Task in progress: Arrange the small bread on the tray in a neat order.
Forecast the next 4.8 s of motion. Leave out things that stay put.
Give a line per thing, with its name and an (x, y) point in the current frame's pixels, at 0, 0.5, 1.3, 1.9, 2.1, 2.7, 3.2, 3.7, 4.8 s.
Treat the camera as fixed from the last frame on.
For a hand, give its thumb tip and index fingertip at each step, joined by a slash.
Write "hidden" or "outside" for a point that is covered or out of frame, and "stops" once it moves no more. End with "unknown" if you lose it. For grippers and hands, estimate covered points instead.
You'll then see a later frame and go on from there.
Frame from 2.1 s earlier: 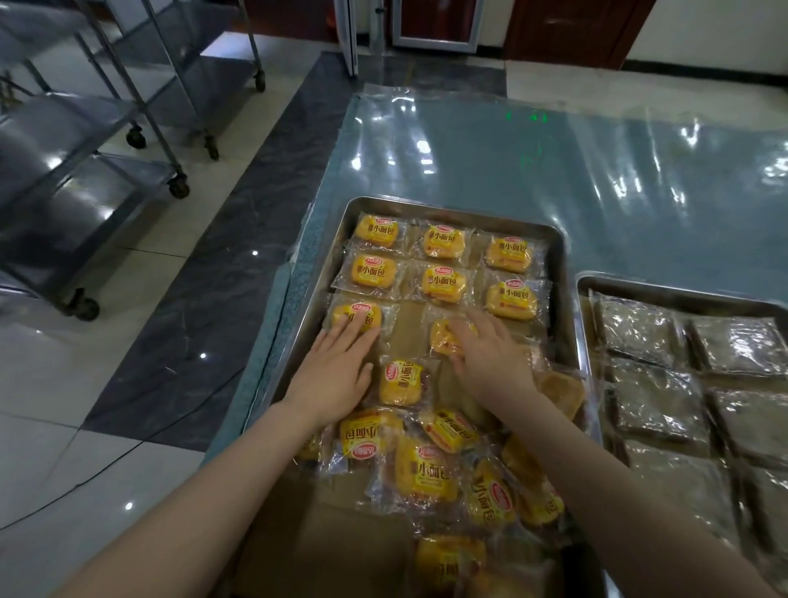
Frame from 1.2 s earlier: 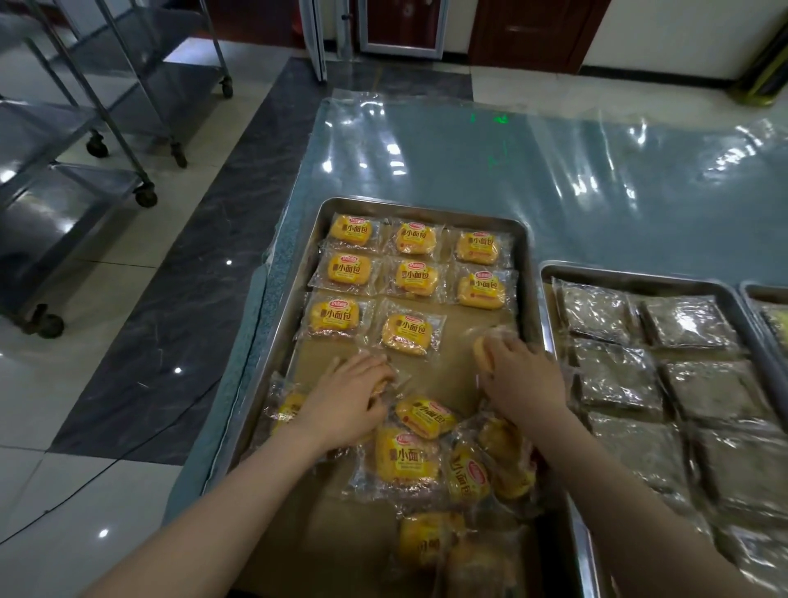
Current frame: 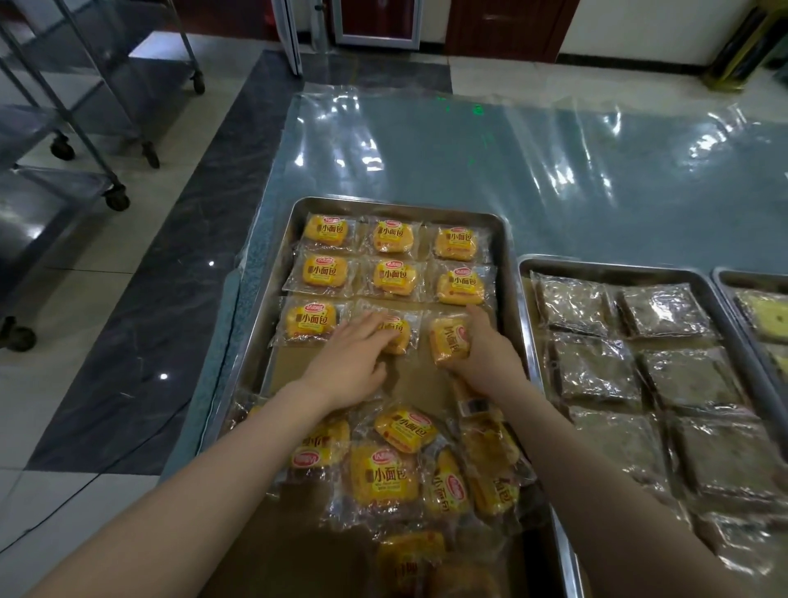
yellow wrapped small bread: hidden hidden hidden hidden (346, 397) (331, 404) (334, 399) (379, 393) (392, 401)
yellow wrapped small bread: (474, 395) (474, 395) (474, 395) (473, 398) (448, 428) (460, 425) (452, 409) (468, 393) (473, 384)
yellow wrapped small bread: (250, 419) (250, 419) (250, 419) (250, 419) (250, 419) (250, 419) (250, 419) (250, 419) (250, 439)
left hand: (383, 360)/(403, 319) (387, 380)/(401, 326) (385, 383)/(400, 329) (382, 380)/(384, 332) (371, 409)/(369, 360) (355, 431)/(333, 343) (351, 425)/(341, 358) (387, 405)/(389, 357) (277, 447)/(261, 377)
right hand: (441, 354)/(467, 306) (449, 340)/(445, 311) (446, 357)/(448, 309) (456, 389)/(477, 377) (445, 416)/(441, 401) (484, 379)/(471, 389) (474, 366)/(476, 355) (466, 403)/(447, 373) (310, 441)/(312, 410)

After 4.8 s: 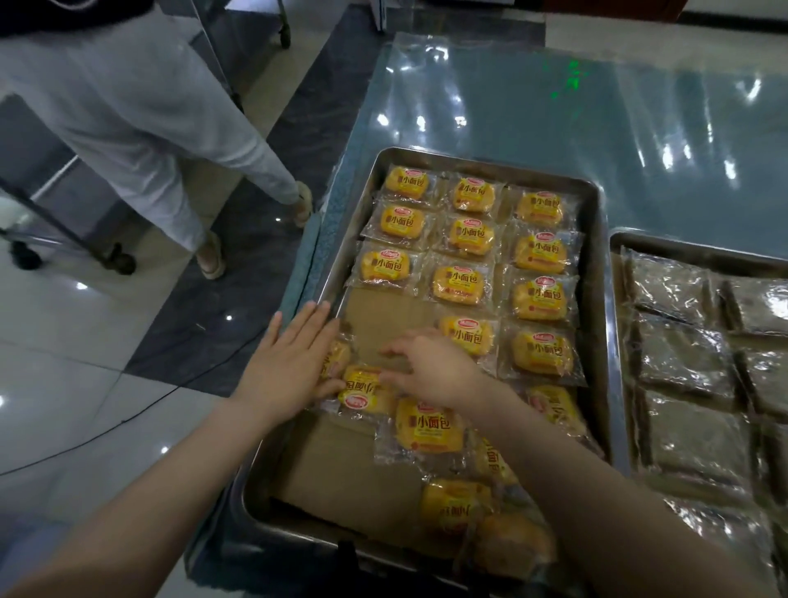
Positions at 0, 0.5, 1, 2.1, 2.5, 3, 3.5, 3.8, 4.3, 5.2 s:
yellow wrapped small bread: (330, 359) (350, 371) (380, 342) (371, 313) stops
yellow wrapped small bread: (366, 390) (419, 387) (454, 346) (545, 328) (546, 333) (413, 347) (362, 362) (360, 371) (353, 375) (347, 375)
yellow wrapped small bread: (430, 423) (430, 423) (430, 423) (430, 423) (430, 423) (430, 423) (430, 423) (441, 454) (375, 426) (315, 455)
yellow wrapped small bread: (495, 383) (495, 383) (495, 383) (495, 383) (495, 383) (495, 383) (495, 383) (495, 383) (495, 383) (451, 418)
left hand: (347, 375)/(338, 311) (358, 363)/(341, 319) (371, 347)/(365, 306) (471, 375)/(490, 342) (476, 385)/(479, 341) (375, 341)/(385, 333) (371, 395)/(372, 341) (377, 411)/(372, 359) (334, 415)/(331, 351) (338, 468)/(352, 417)
right hand: (378, 375)/(379, 349) (432, 401)/(442, 387) (453, 355)/(466, 337) (550, 330)/(562, 330) (556, 336)/(574, 328) (445, 342)/(454, 326) (379, 382)/(391, 348) (418, 420)/(426, 378) (360, 425)/(374, 363) (450, 412)/(475, 383)

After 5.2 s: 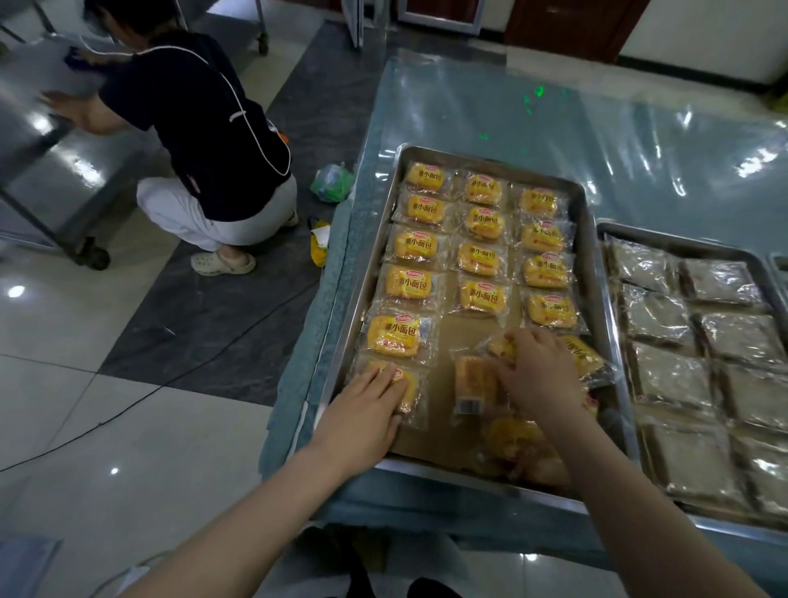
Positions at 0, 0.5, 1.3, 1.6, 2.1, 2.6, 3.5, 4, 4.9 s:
yellow wrapped small bread: (506, 350) (474, 328) (484, 342) (487, 339) (487, 339) (487, 339) (487, 339) (482, 341) (475, 344)
yellow wrapped small bread: (474, 382) (471, 384) (451, 378) (468, 369) (479, 354) (482, 371) (464, 405) stops
left hand: (402, 406)/(410, 364) (459, 389)/(456, 367) (446, 396)/(438, 381) (460, 376)/(453, 357) (472, 377)/(455, 339) (442, 372)/(426, 339) (452, 383)/(425, 327) (441, 384)/(422, 327) (476, 379)/(459, 329)
right hand: (492, 357)/(508, 335) (481, 359)/(476, 333) (486, 347)/(477, 340) (486, 374)/(485, 351) (522, 351)/(519, 335) (509, 362)/(519, 355) (485, 412)/(456, 378) (497, 367)/(492, 335) (488, 384)/(496, 355)

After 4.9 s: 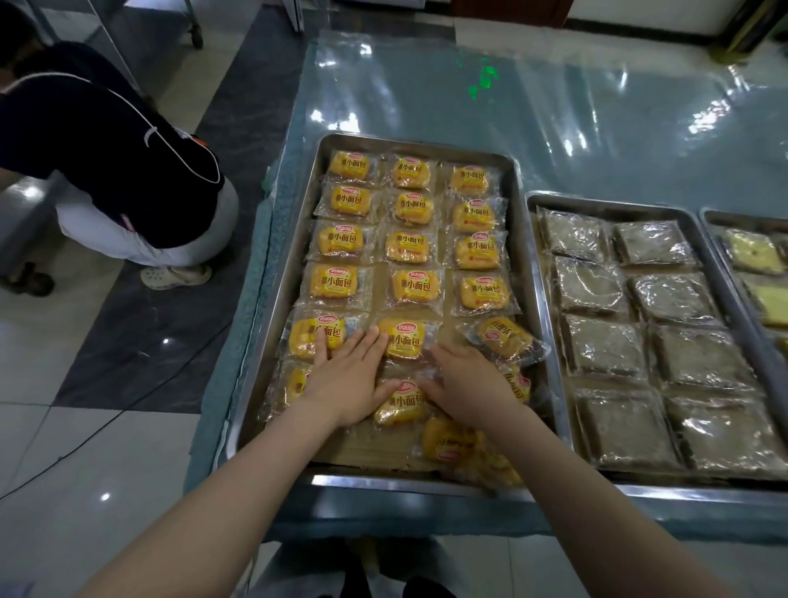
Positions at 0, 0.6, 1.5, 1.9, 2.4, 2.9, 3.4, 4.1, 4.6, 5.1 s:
yellow wrapped small bread: (399, 402) (399, 402) (399, 402) (399, 402) (399, 402) (399, 402) hidden hidden hidden (380, 404)
yellow wrapped small bread: (505, 338) (502, 336) (484, 334) stops
yellow wrapped small bread: (447, 440) (447, 440) (447, 440) (447, 440) (438, 445) (325, 423) (297, 386) (312, 443) (308, 450) (305, 442)
left hand: (403, 374)/(386, 324) (431, 371)/(432, 323) (427, 379)/(428, 337) (432, 376)/(433, 333) (419, 448)/(434, 415) (298, 398)/(296, 380) (270, 411)/(257, 394) (318, 452)/(314, 393) (322, 459)/(318, 402) (353, 364)/(342, 317)
right hand: (416, 377)/(426, 346) (486, 337)/(511, 320) (461, 371)/(453, 332) (464, 407)/(463, 371) (477, 392)/(477, 378) (353, 389)/(351, 370) (317, 382)/(329, 367) (320, 394)/(305, 390) (322, 400)/(307, 380) (389, 411)/(375, 361)

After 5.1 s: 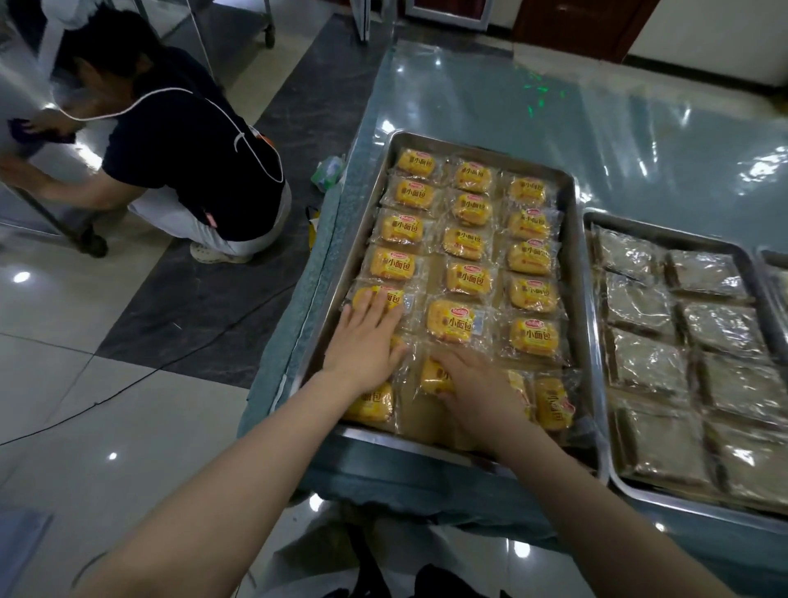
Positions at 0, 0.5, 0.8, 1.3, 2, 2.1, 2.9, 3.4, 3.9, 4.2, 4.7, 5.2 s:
yellow wrapped small bread: (437, 375) (453, 360) stops
yellow wrapped small bread: (553, 403) (553, 403) (553, 403) (553, 403) (553, 403) (553, 403) (553, 403) (553, 403) (553, 403) (553, 403) (553, 403) (548, 388)
yellow wrapped small bread: (515, 390) (515, 390) (515, 390) (500, 388) (476, 360) (459, 369) (465, 370) (446, 406) (454, 410) stops
left hand: (408, 340)/(402, 297) (399, 351)/(398, 299) (411, 332)/(404, 287) (412, 359)/(405, 307) (455, 355)/(458, 341) (449, 339)/(455, 339) (432, 376)/(423, 372) (452, 413)/(462, 361) (448, 423)/(464, 365) (425, 385)/(411, 328) (405, 412)/(398, 333) (457, 396)/(448, 325)
right hand: (436, 389)/(428, 341) (426, 336)/(438, 302) (430, 332)/(441, 297) (483, 375)/(499, 356) (457, 375)/(485, 329) (430, 393)/(458, 325) (494, 361)/(506, 376) (455, 382)/(470, 395) (482, 416)/(474, 381) (450, 381)/(447, 336) (415, 410)/(431, 338) (536, 380)/(530, 357)

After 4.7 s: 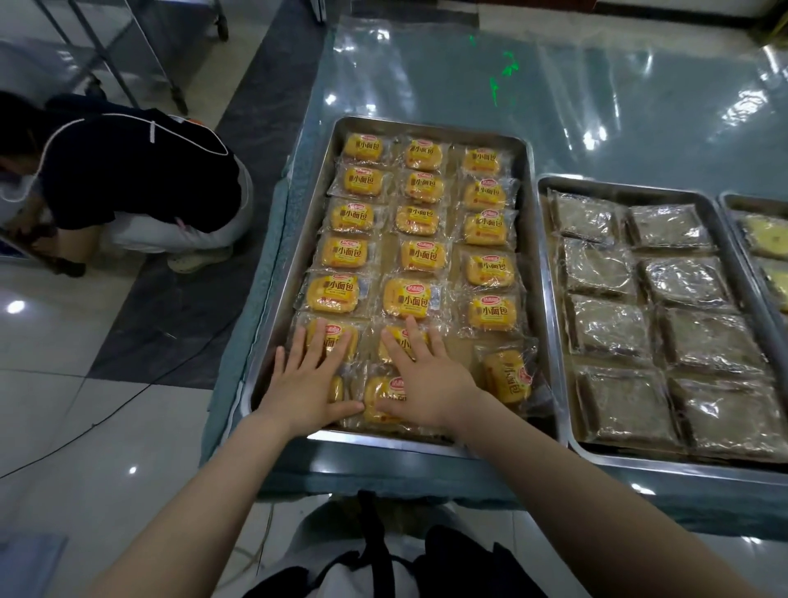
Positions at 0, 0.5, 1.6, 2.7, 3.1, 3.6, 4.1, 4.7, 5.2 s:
yellow wrapped small bread: (507, 375) (501, 364) (479, 354) stops
yellow wrapped small bread: (485, 434) (485, 434) (485, 434) (492, 408) (487, 411) (475, 408) (482, 408) stops
left hand: (363, 404)/(348, 326) (405, 385)/(393, 313) (439, 396)/(438, 335) (464, 396)/(483, 360) (464, 424)/(495, 376) (434, 357)/(453, 325) (440, 382)/(442, 310) (447, 353)/(430, 300) (447, 286)/(428, 240)
right hand: (372, 402)/(384, 327) (488, 358)/(483, 335) (476, 375)/(454, 336) (520, 399)/(515, 375) (511, 413)/(502, 388) (469, 363)/(473, 326) (451, 341)/(469, 299) (452, 312)/(465, 273) (462, 272)/(475, 238)

